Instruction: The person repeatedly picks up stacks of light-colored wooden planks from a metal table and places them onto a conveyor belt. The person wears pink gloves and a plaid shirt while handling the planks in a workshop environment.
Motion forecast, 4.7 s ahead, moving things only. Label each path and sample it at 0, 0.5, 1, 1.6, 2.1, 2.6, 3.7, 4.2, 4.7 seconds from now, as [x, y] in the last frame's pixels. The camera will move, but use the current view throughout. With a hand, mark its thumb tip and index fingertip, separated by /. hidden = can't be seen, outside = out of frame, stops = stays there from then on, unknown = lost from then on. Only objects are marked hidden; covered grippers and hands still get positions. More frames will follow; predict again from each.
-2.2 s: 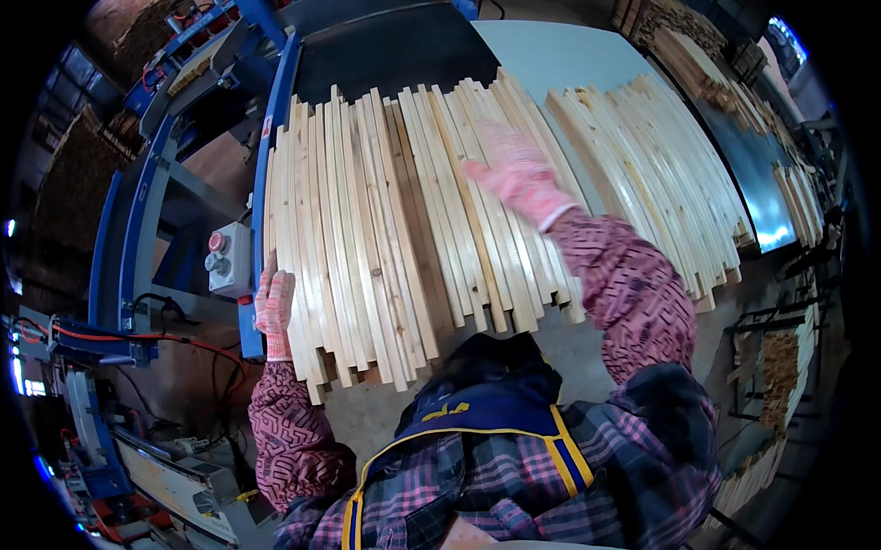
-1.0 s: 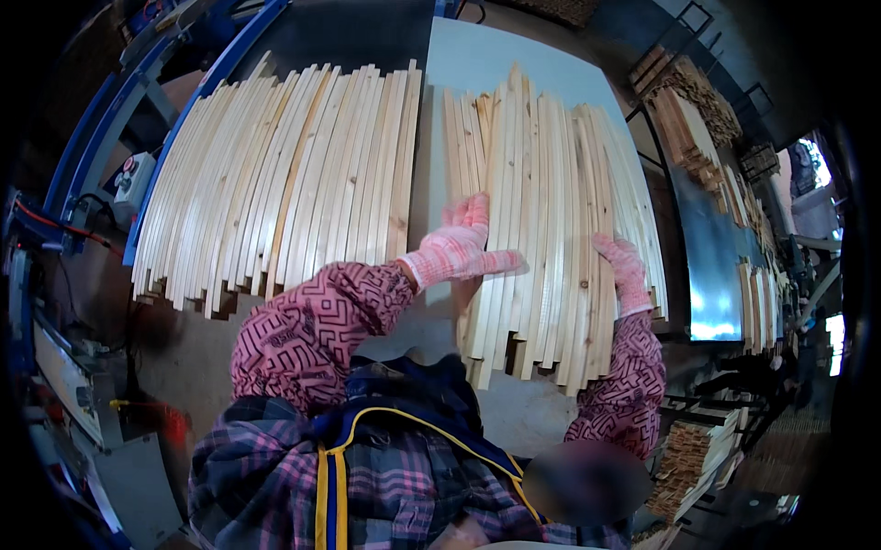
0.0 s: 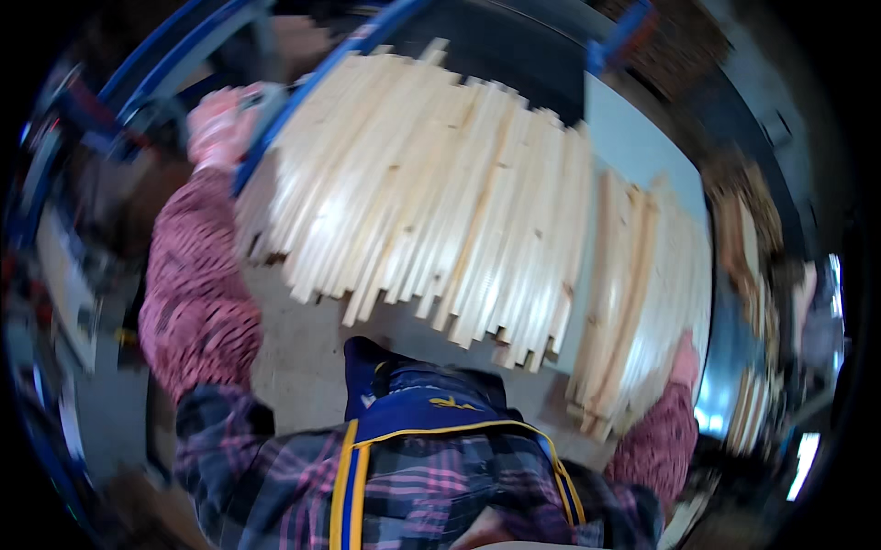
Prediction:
bundle of pale wooden strips: [654, 302] [635, 323] [604, 298] [609, 302] [626, 250] [714, 304] [621, 155] [519, 167] [431, 161]
left hand: [253, 109]/[241, 95] [259, 110]/[229, 94] [575, 292]/[577, 250] [606, 299]/[578, 241] [586, 298]/[561, 196] [640, 261]/[658, 139] [512, 242]/[496, 129] [473, 196]/[449, 147] [390, 137]/[381, 122]
right hand: [688, 328]/[682, 347] [683, 332]/[677, 351] [667, 321]/[665, 310] [655, 305]/[632, 295] [680, 316]/[667, 269] [757, 368]/[763, 344] [664, 286]/[673, 229] [576, 213]/[574, 195] [482, 164]/[474, 157]

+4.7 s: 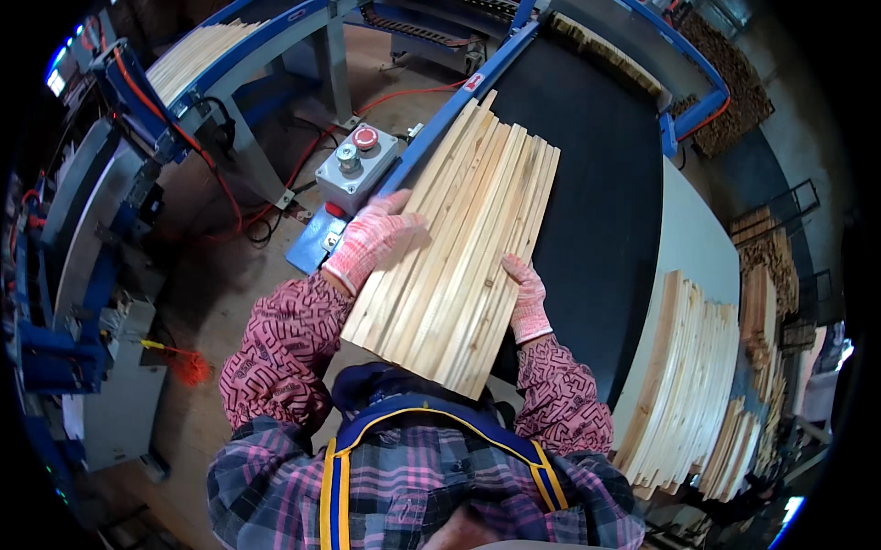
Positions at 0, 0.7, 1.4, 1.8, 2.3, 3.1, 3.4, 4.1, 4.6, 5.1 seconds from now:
bundle of pale wooden strips: [457, 247] [484, 204] [505, 210] stops
bundle of knotty wooden strips: [674, 378] [674, 378] [663, 387] [649, 370] [584, 288] [564, 279] stops
few pale wooden strips: hidden hidden [706, 391] [706, 391] [706, 391] [714, 380] [699, 369] [666, 340] stops
orange-brown wooden plank: hidden hidden hidden hidden hidden hidden [719, 392] [674, 350] [664, 333] [664, 333]
pale wooden plank: hidden hidden hidden hidden hidden hidden [725, 395] [684, 343] [661, 349] [673, 367]
left hand: [421, 223]/[411, 196] [445, 232]/[453, 186] [614, 409]/[607, 361] [604, 437]/[598, 387] [532, 363]/[534, 323] [505, 329]/[492, 290] [507, 327]/[494, 289] [413, 284]/[391, 246] [356, 155]/[336, 116] [361, 149]/[342, 109]
right hand: [506, 258]/[498, 245] [569, 346]/[590, 319] [661, 484]/[646, 473] [676, 411]/[668, 412] [638, 334]/[636, 316] [696, 416]/[706, 412] [671, 383]/[684, 375] [666, 379]/[662, 365] [654, 379]/[654, 378] [667, 389]/[674, 389]

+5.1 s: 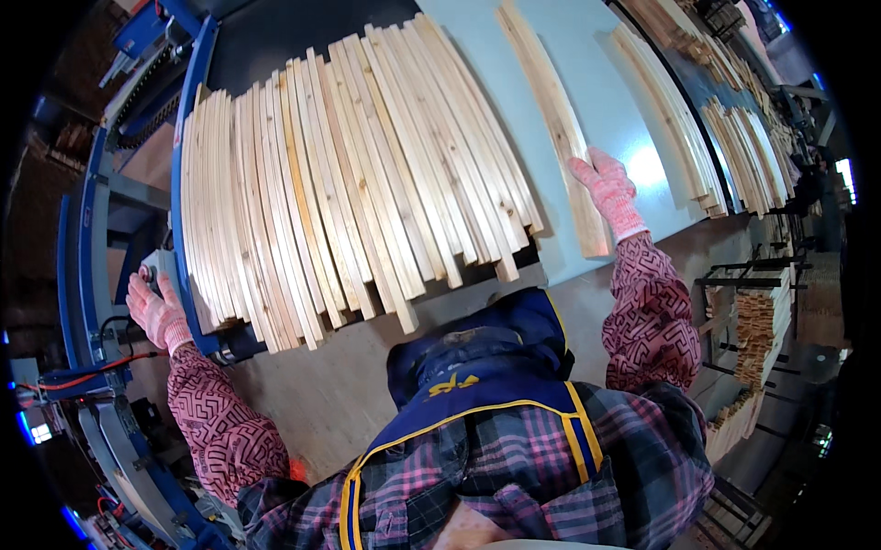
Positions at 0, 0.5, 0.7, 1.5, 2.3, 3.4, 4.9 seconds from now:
pale wooden plank: [564, 131] [640, 101] [632, 109] hidden hidden hidden hidden
small bundle of wooden strips: [674, 121] [674, 121] [653, 108] [603, 175] [606, 154] stops
stack of pale wooden strips: hidden hidden hidden [730, 139] [730, 139] [742, 155] [733, 151]
left hand: [160, 277]/[132, 275] [365, 210]/[327, 179] [541, 177]/[517, 136] [594, 235]/[555, 202] [758, 226]/[766, 206] [755, 160]/[744, 143] [757, 163]/[736, 151]
right hand: [570, 161]/[590, 150] [654, 131]/[662, 111] [673, 101]/[682, 89] [601, 192]/[598, 171] [745, 272]/[741, 270] [769, 160]/[770, 153] [755, 134]/[747, 134]

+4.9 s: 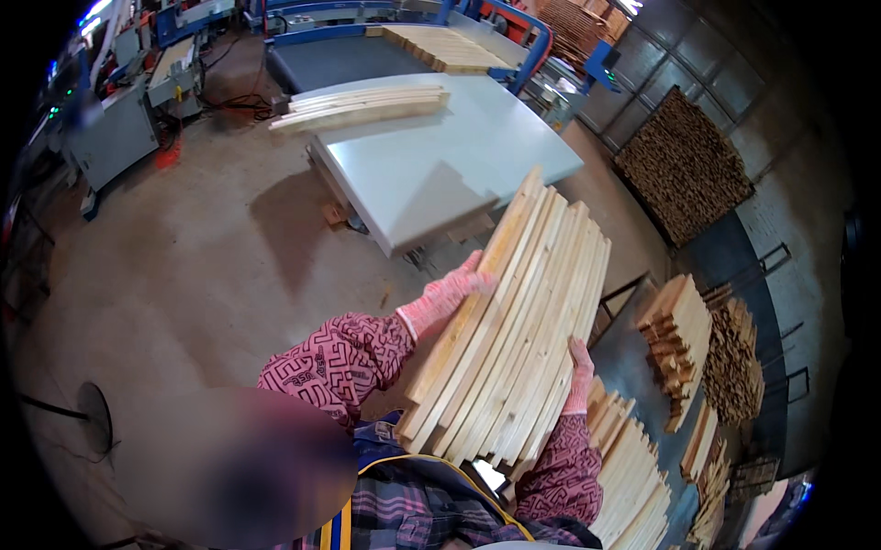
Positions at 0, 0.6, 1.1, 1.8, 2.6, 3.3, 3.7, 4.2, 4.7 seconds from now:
small bundle of wooden strips: [361, 106] [367, 137] [367, 104] [420, 117] stops
stack of pale wooden strips: [509, 323] [416, 214] [400, 156] [437, 174] stops
stack of mixed-width wooden planks: hidden hidden hidden [614, 512] [622, 527] [621, 517] [629, 515] [632, 510] [618, 491]
left hand: [488, 279]/[481, 258] [385, 144]/[368, 110] [337, 102]/[317, 102] [557, 400]/[577, 378] [587, 524]/[612, 500] [587, 506]/[589, 474] [602, 515]/[609, 482] [601, 476]/[602, 456] [597, 444]/[589, 443]
right hand: [576, 340]/[561, 331] [453, 224]/[473, 232] [434, 176]/[430, 188] outside outside outside outside outside [612, 526]/[610, 526]

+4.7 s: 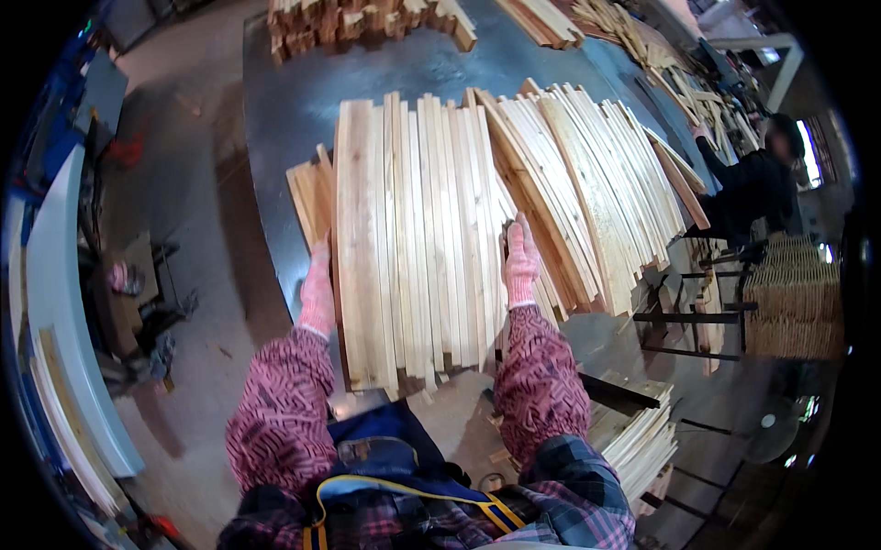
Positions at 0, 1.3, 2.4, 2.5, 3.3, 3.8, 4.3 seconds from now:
small bundle of wooden strips: [55, 426] [55, 426] [55, 426] [40, 392] [44, 382] [47, 381] [54, 361]
stack of pale wooden strips: [76, 419] [76, 419] [76, 419] [61, 376] [63, 366] [67, 367] [75, 349]
stack of mixed-width wooden planks: [417, 241] [102, 333] [111, 303] [95, 317] [96, 326] [88, 332] [97, 325]
single thin wooden strip: hidden hidden [39, 381] [53, 366] hidden hidden hidden
left hand: [322, 242]/[334, 232] [62, 383]/[71, 357] [48, 404]/[48, 390] [54, 378]/[58, 375] [43, 371]/[50, 377] [69, 430]/[58, 406] [71, 409]/[71, 401]
right hand: [511, 222]/[515, 213] [84, 327]/[96, 319] [73, 324]/[95, 315] [82, 309]/[105, 297] [78, 333]/[108, 321] [72, 339]/[104, 326] [71, 347]/[102, 333]

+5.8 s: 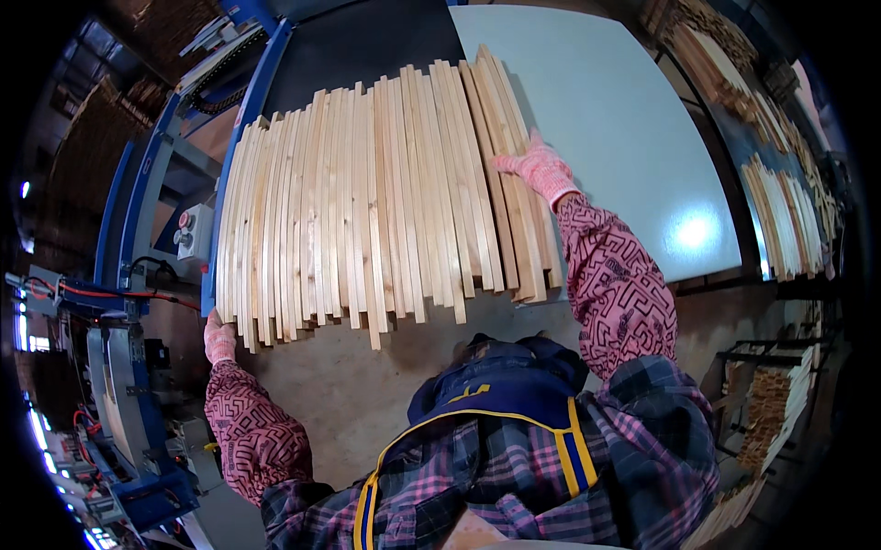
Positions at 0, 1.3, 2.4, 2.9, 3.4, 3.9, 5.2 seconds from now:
few wide wooden planks: [520, 172] [532, 170] [603, 151] [602, 151] [616, 148] stops
left hand: [230, 326]/[224, 305] [199, 251]/[182, 243] [183, 224]/[170, 214] [205, 209]/[179, 199] [509, 92]/[511, 36] [760, 216]/[763, 197] [764, 207]/[752, 200]
right hand: [499, 163]/[541, 134] [517, 163]/[546, 125] [595, 192]/[619, 148] [595, 187]/[616, 146] [699, 278]/[706, 254] [724, 382]/[721, 381] [811, 255]/[815, 245]

